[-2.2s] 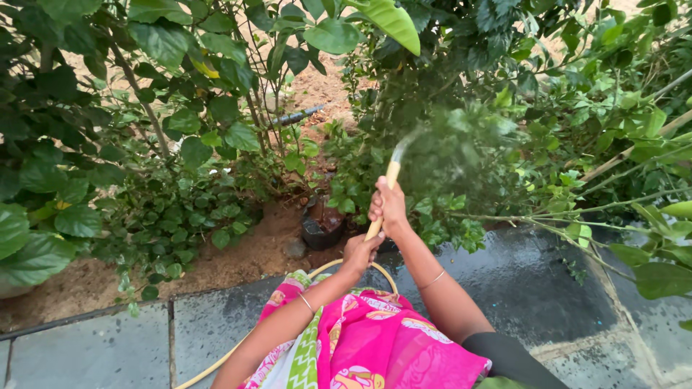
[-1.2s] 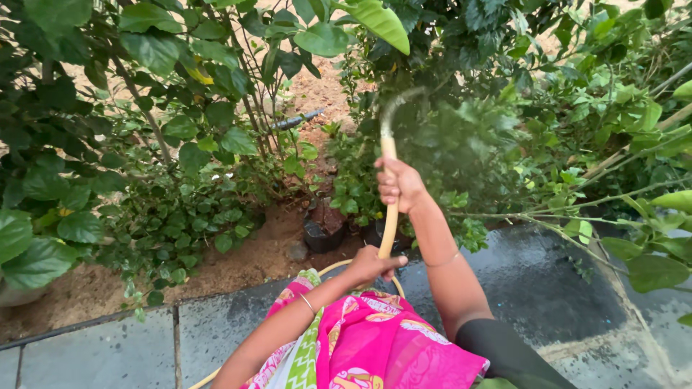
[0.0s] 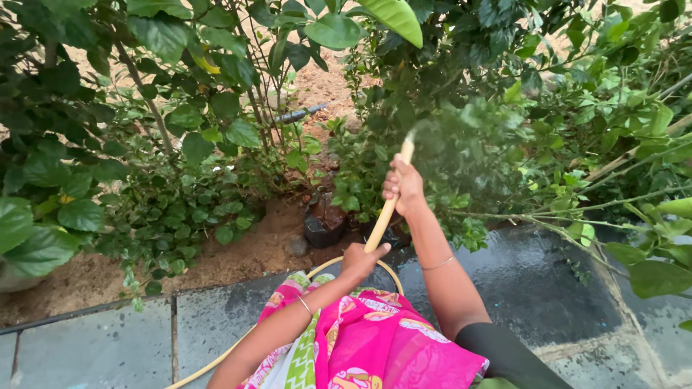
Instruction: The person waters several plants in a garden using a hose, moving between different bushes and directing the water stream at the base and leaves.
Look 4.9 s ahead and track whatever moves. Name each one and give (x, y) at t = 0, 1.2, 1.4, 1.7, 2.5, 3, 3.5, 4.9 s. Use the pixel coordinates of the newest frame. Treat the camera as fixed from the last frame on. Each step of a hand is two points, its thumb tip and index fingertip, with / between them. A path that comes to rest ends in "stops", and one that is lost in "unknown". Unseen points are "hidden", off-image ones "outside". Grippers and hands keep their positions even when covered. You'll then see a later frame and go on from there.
yellow garden hose: (387, 210) (385, 217) (386, 218) (386, 219) (381, 212) (385, 213) (387, 210) (338, 223)
left hand: (388, 248)/(371, 264) (379, 250)/(366, 259) (384, 255)/(371, 264) (379, 252)/(368, 260) (379, 249)/(368, 261) (378, 243)/(368, 255) (380, 240)/(371, 251) (358, 243)/(352, 257)
right hand: (399, 157)/(394, 165) (417, 171)/(407, 175) (402, 168)/(396, 175) (414, 172)/(404, 177) (394, 163)/(389, 170) (417, 169)/(408, 172) (417, 167)/(408, 169) (324, 187)/(323, 198)

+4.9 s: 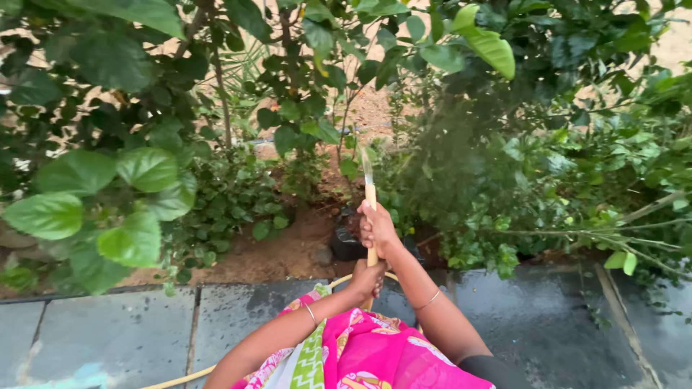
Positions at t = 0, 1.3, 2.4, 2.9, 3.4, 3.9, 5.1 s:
yellow garden hose: (372, 240) (367, 260) (342, 253) (330, 248) (324, 240) (336, 242) (322, 248)
left hand: (388, 264)/(380, 276) (383, 266)/(381, 277) (357, 258)/(360, 271) (347, 252)/(344, 269) (341, 241)/(339, 259) (351, 244)/(349, 262) (338, 250)/(337, 269)
right hand: (366, 202)/(362, 213) (346, 213)/(348, 224) (323, 209)/(324, 219) (306, 205)/(309, 216) (297, 204)/(301, 214) (309, 214)/(314, 224) (299, 215)/(303, 225)

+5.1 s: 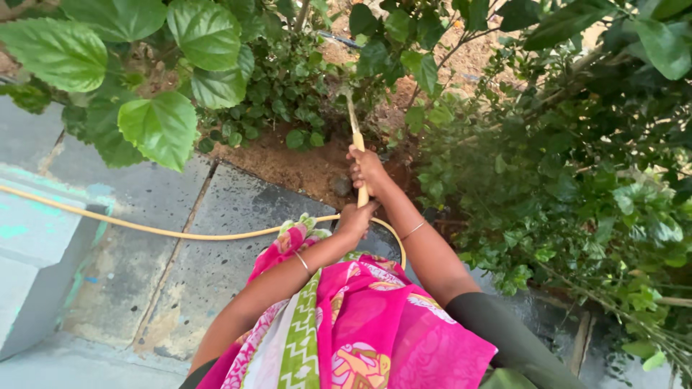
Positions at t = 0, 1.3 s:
yellow garden hose: (362, 190) (326, 206)
left hand: (378, 200)/(369, 217) (337, 219)/(327, 233)
right hand: (352, 147)/(351, 158) (331, 159)/(328, 168)

